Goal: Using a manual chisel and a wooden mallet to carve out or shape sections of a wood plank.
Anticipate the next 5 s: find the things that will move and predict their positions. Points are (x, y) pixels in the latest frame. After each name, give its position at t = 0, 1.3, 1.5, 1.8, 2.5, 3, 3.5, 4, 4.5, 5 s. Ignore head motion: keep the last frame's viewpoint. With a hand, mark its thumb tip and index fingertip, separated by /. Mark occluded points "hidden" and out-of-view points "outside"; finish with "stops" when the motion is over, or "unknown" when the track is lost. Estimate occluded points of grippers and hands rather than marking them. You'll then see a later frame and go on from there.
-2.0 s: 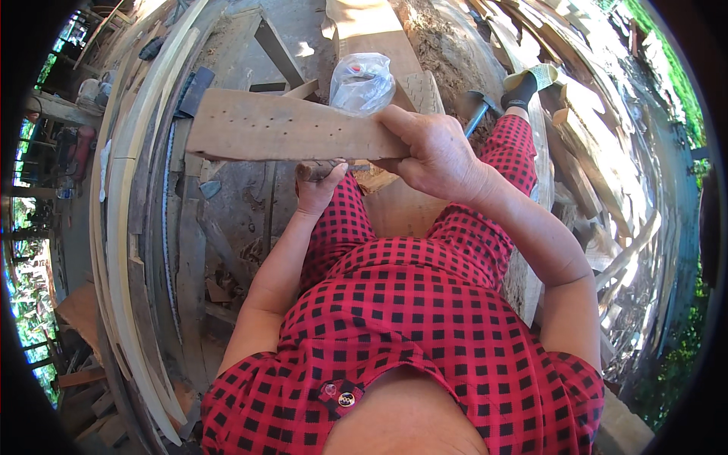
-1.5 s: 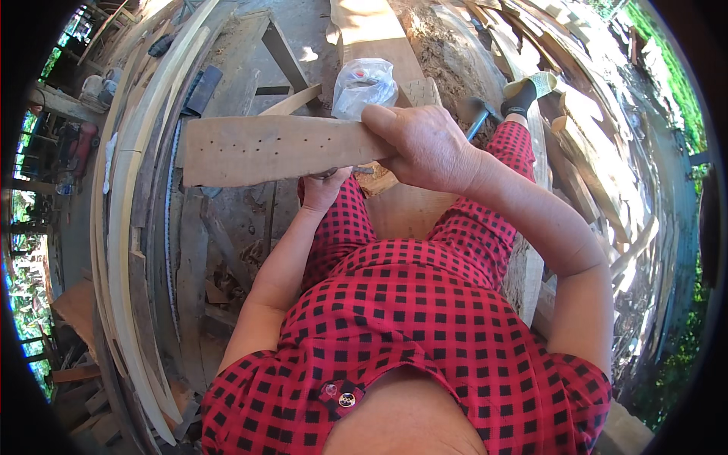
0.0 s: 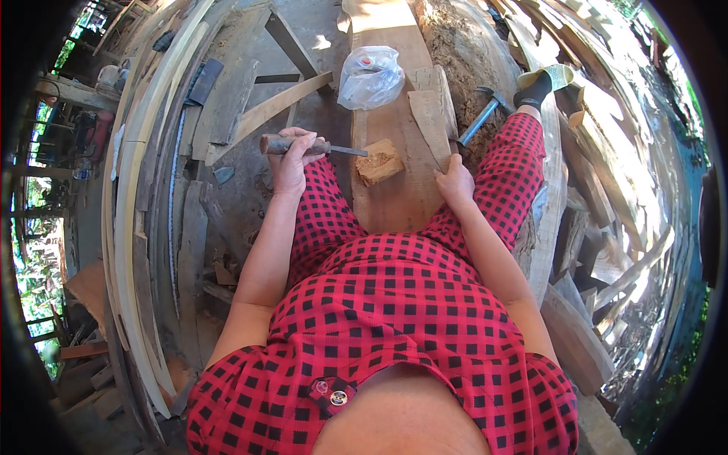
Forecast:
wooden-handled chisel: (312, 147) (439, 150) (437, 153) (458, 143) (445, 144) (442, 136) (423, 144) (453, 141) (453, 151) (403, 131)
small carved wood block: (379, 163) (379, 163) (379, 163) (378, 160) (321, 110) (351, 135) (362, 140) (357, 139) (379, 164) (383, 167)
left hand: (310, 137)/(306, 134) (433, 178)/(431, 140) (422, 178)/(422, 144) (380, 187)/(359, 144) (305, 107)/(333, 122) (357, 160)/(336, 114) (359, 165)/(352, 113) (356, 168)/(344, 116) (372, 193)/(362, 144) (383, 192)/(365, 145)
right hand: (433, 171)/(450, 164) (444, 148)/(446, 143) (457, 140)/(452, 140) (501, 132)/(480, 134) (492, 131)/(471, 134) (487, 131)/(466, 128) (454, 135)/(445, 131) (466, 134)/(464, 135) (476, 133)/(471, 136) (395, 113)/(405, 121)

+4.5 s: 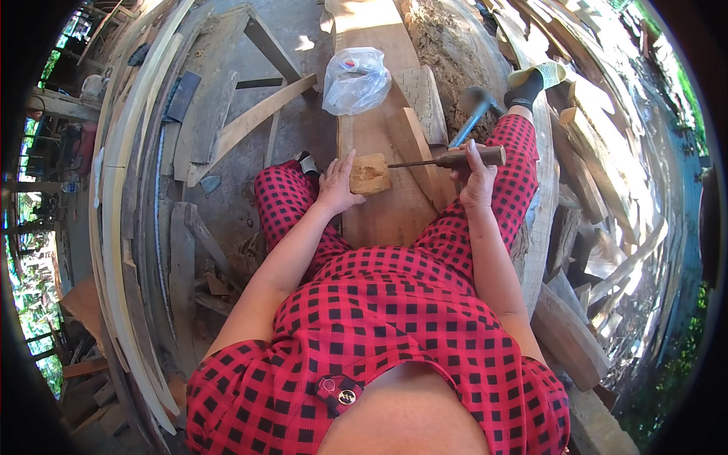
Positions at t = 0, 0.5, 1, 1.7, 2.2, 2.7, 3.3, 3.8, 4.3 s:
flat tapered wooden mallet: (417, 154) (417, 154) (417, 154) (417, 154) (412, 152) (414, 145) (415, 142) (391, 107) (400, 121)
wooden-handled chisel: (446, 160) (393, 142) (377, 138) (372, 123) (366, 145) (368, 140) (372, 140) stops
left hand: (362, 201)/(351, 151) (374, 200)/(354, 152) (374, 201)/(357, 155) (387, 148)/(383, 118) (377, 156)/(372, 152) (378, 155)/(373, 151) (382, 155)/(375, 152) (380, 154)/(376, 152) (383, 159)/(378, 154)
right hand: (470, 142)/(465, 144) (385, 124)/(395, 131) (359, 126)/(380, 129) (352, 132)/(375, 123) (414, 195)/(435, 171) (414, 179)/(427, 170) (443, 177)/(460, 152) (439, 156)/(446, 130) (431, 176)/(454, 153)

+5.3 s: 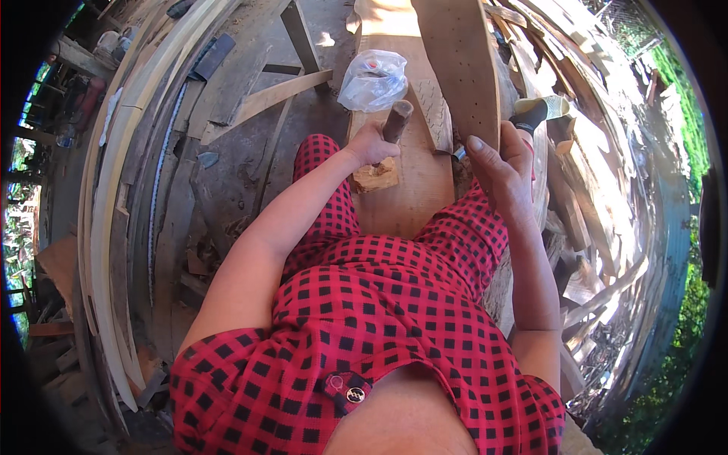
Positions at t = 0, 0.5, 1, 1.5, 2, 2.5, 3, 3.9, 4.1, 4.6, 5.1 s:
flat tapered wooden mallet: (466, 71) (500, 105) (472, 156) (470, 162) (432, 74) (398, 75) (401, 117) (408, 113) (447, 137) (459, 170) (455, 170)
wooden-handled chisel: (391, 131) (389, 123) (342, 130) (373, 134) (374, 132) (377, 132) (378, 137) (368, 132) (344, 130) (372, 127) (387, 135)
left hand: (396, 152)/(390, 146) (395, 145)/(390, 139) (358, 132)/(354, 131) (385, 146)/(375, 145) (387, 146)/(376, 144) (388, 144)/(378, 142) (390, 148)/(381, 144) (380, 145)/(372, 142) (361, 135)/(355, 134) (382, 141)/(378, 130) (389, 155)/(393, 141)
right hand: (463, 144)/(469, 141) (502, 146)/(478, 140) (464, 186)/(463, 176) (465, 192)/(456, 170) (444, 166)/(462, 119) (437, 157)/(449, 111) (448, 166)/(455, 134) (433, 172)/(445, 152) (441, 179)/(444, 172) (452, 184)/(449, 185) (448, 184)/(447, 186)

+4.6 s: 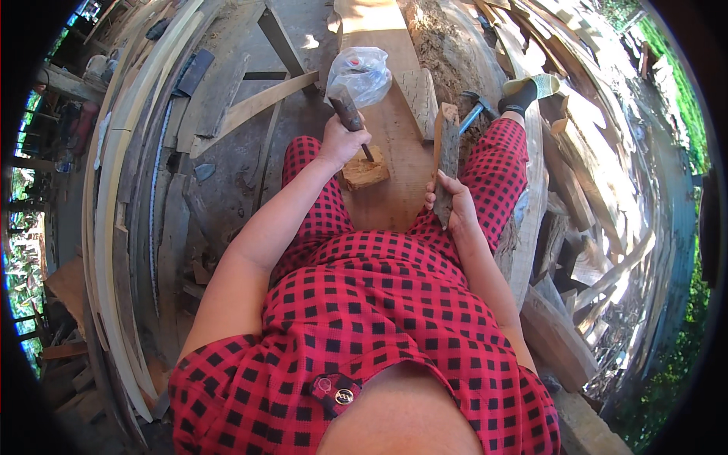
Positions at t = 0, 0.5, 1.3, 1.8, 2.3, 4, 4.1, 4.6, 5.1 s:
flat tapered wooden mallet: (446, 157) (441, 157) (463, 113) (476, 72) (426, 102) (431, 123) (438, 113) (476, 97) (445, 118)
wooden-handled chisel: (354, 123) (369, 129) (377, 130) (378, 128) (383, 129) (390, 133) stops
left hand: (366, 136)/(360, 125) (373, 149)/(376, 135) (385, 151)/(382, 145) (386, 150)/(382, 144) (387, 151)/(381, 145) (394, 152)/(390, 145) stops
right hand: (440, 172)/(438, 173) (436, 172)/(436, 174) (449, 164)/(455, 151) (454, 156)/(468, 137) (445, 170)/(460, 145) (457, 183)/(468, 166) (454, 178)/(469, 165) (455, 174)/(473, 162) (453, 178)/(468, 172)

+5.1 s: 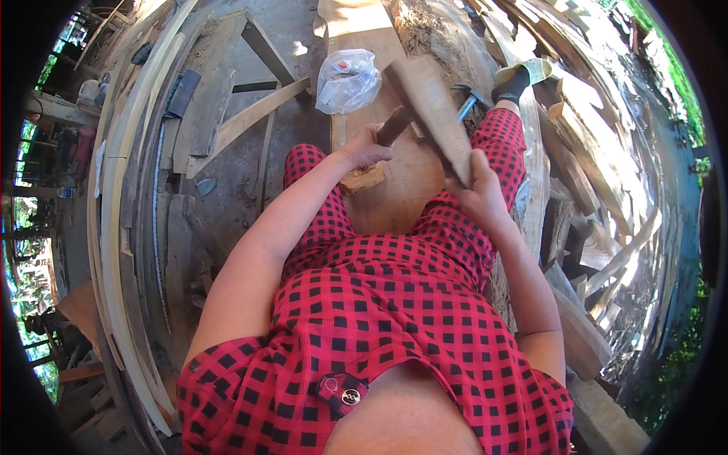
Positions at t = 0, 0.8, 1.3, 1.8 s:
flat tapered wooden mallet: (436, 116) (422, 130) (431, 124) (467, 104)
right hand: (448, 177)/(463, 169) (449, 193)/(464, 175) (450, 191)/(466, 174) (456, 177)/(470, 168)

